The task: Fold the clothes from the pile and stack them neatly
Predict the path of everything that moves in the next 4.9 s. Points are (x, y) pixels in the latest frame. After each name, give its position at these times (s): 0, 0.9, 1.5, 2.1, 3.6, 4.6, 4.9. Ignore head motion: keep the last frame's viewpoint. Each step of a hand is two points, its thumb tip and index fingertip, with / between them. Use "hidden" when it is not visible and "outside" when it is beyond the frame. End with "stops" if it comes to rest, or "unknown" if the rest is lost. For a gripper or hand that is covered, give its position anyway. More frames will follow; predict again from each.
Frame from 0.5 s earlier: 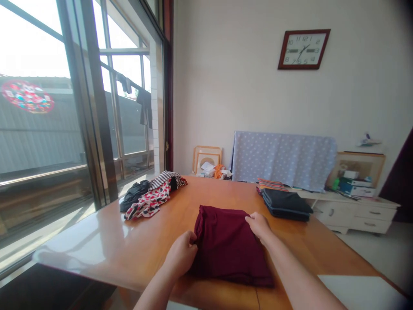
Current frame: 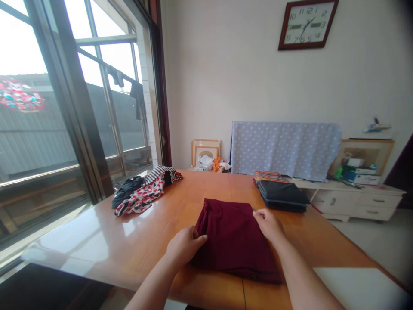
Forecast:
burgundy trousers: (232, 237) (232, 238) (230, 238) (232, 236) (222, 226) (224, 225) (224, 229)
left hand: (203, 236)/(196, 241) (200, 230)/(197, 234) (187, 238)/(189, 233) (201, 226)/(199, 229) (210, 203)/(210, 201) (210, 201)/(209, 197) (209, 200)/(208, 196)
right hand: (254, 214)/(255, 216) (247, 216)/(247, 218) (244, 218)/(244, 221) (245, 217)/(245, 220) (235, 245)/(226, 239) (235, 241)/(226, 234) (235, 233)/(228, 229)

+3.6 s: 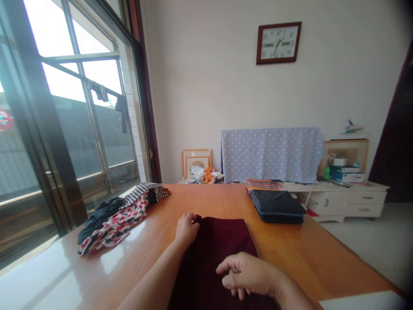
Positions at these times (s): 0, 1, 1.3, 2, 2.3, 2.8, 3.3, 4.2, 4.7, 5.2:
burgundy trousers: (213, 254) (217, 250) (217, 256) (221, 264) (221, 260) (221, 256) (221, 257) (224, 259) (219, 265) (219, 265)
left hand: (198, 227)/(199, 224) (199, 222)/(198, 217) (198, 221)/(197, 216) (200, 218)/(198, 216) (199, 219)/(199, 218) (200, 218)/(198, 217) (199, 216)/(195, 213) (206, 224)/(208, 223) stops
right hand: (227, 288)/(217, 277) (227, 281)/(217, 269) (227, 269)/(220, 261) (241, 231)/(237, 226) (238, 222)/(233, 212) (237, 223)/(237, 223) (239, 222)/(241, 223) (238, 220)/(240, 222) (231, 224)/(229, 222) (231, 241)/(238, 228)

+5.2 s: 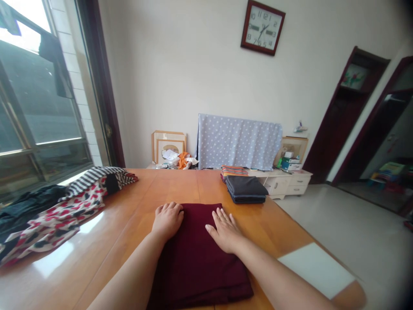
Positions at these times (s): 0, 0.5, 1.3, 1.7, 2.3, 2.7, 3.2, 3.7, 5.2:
left hand: (184, 212)/(184, 212) (182, 218)/(180, 210) (194, 273)/(186, 246) (196, 288)/(183, 252) (196, 293)/(183, 252) (198, 296)/(183, 254) (197, 294)/(183, 253) (197, 299)/(183, 257) (145, 265)/(147, 255)
right hand: (208, 226)/(214, 212) (209, 226)/(214, 212) (211, 247)/(217, 225) (213, 274)/(218, 245) (218, 276)/(223, 248) (220, 278)/(225, 249) unknown

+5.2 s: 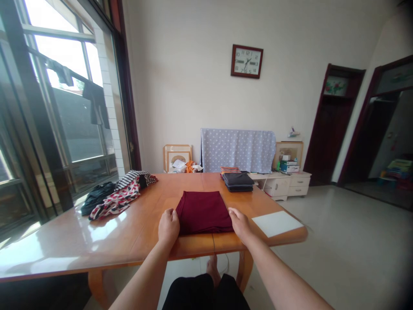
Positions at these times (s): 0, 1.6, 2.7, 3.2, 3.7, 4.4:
burgundy trousers: (203, 212) (168, 220) (166, 228) (163, 228) (162, 229) (166, 227)
left hand: (175, 211)/(174, 210) (138, 220)/(132, 223) (153, 210)/(149, 214) (156, 214)/(157, 213) unknown
right hand: (231, 211)/(228, 209) (190, 219)/(188, 216) (167, 204)/(166, 205) (159, 203)/(162, 207) stops

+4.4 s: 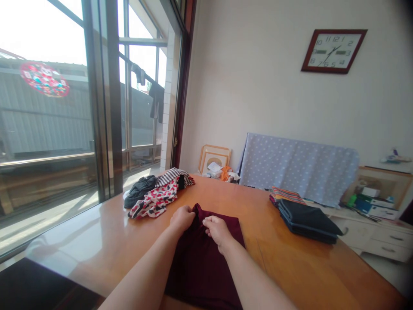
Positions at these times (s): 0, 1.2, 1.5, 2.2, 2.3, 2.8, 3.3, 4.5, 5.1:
burgundy trousers: (203, 257) (211, 252) (225, 256) (228, 259) (228, 259) (227, 257) (229, 257) (232, 259) (224, 262)
left hand: (196, 215)/(194, 216) (243, 267)/(242, 260) (302, 294)/(294, 274) (284, 274)/(277, 256) (289, 282)/(280, 260) (278, 278)/(275, 261) (296, 299)/(276, 261) (275, 267)/(267, 248) (233, 243)/(229, 238)
right hand: (204, 221)/(203, 222) (254, 216)/(254, 222) unknown

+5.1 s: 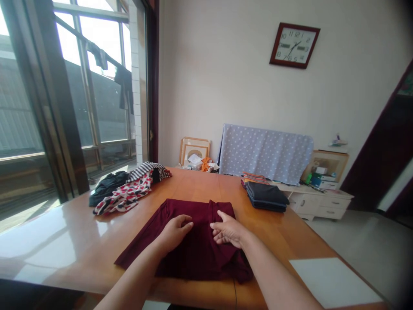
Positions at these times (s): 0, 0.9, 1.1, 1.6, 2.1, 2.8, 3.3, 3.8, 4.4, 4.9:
right hand: (212, 227)/(219, 213) (219, 252)/(213, 245) (217, 252)/(212, 245) (219, 250)/(214, 244) (218, 248)/(215, 244) (214, 211)/(218, 213) (221, 207)/(223, 211) unknown

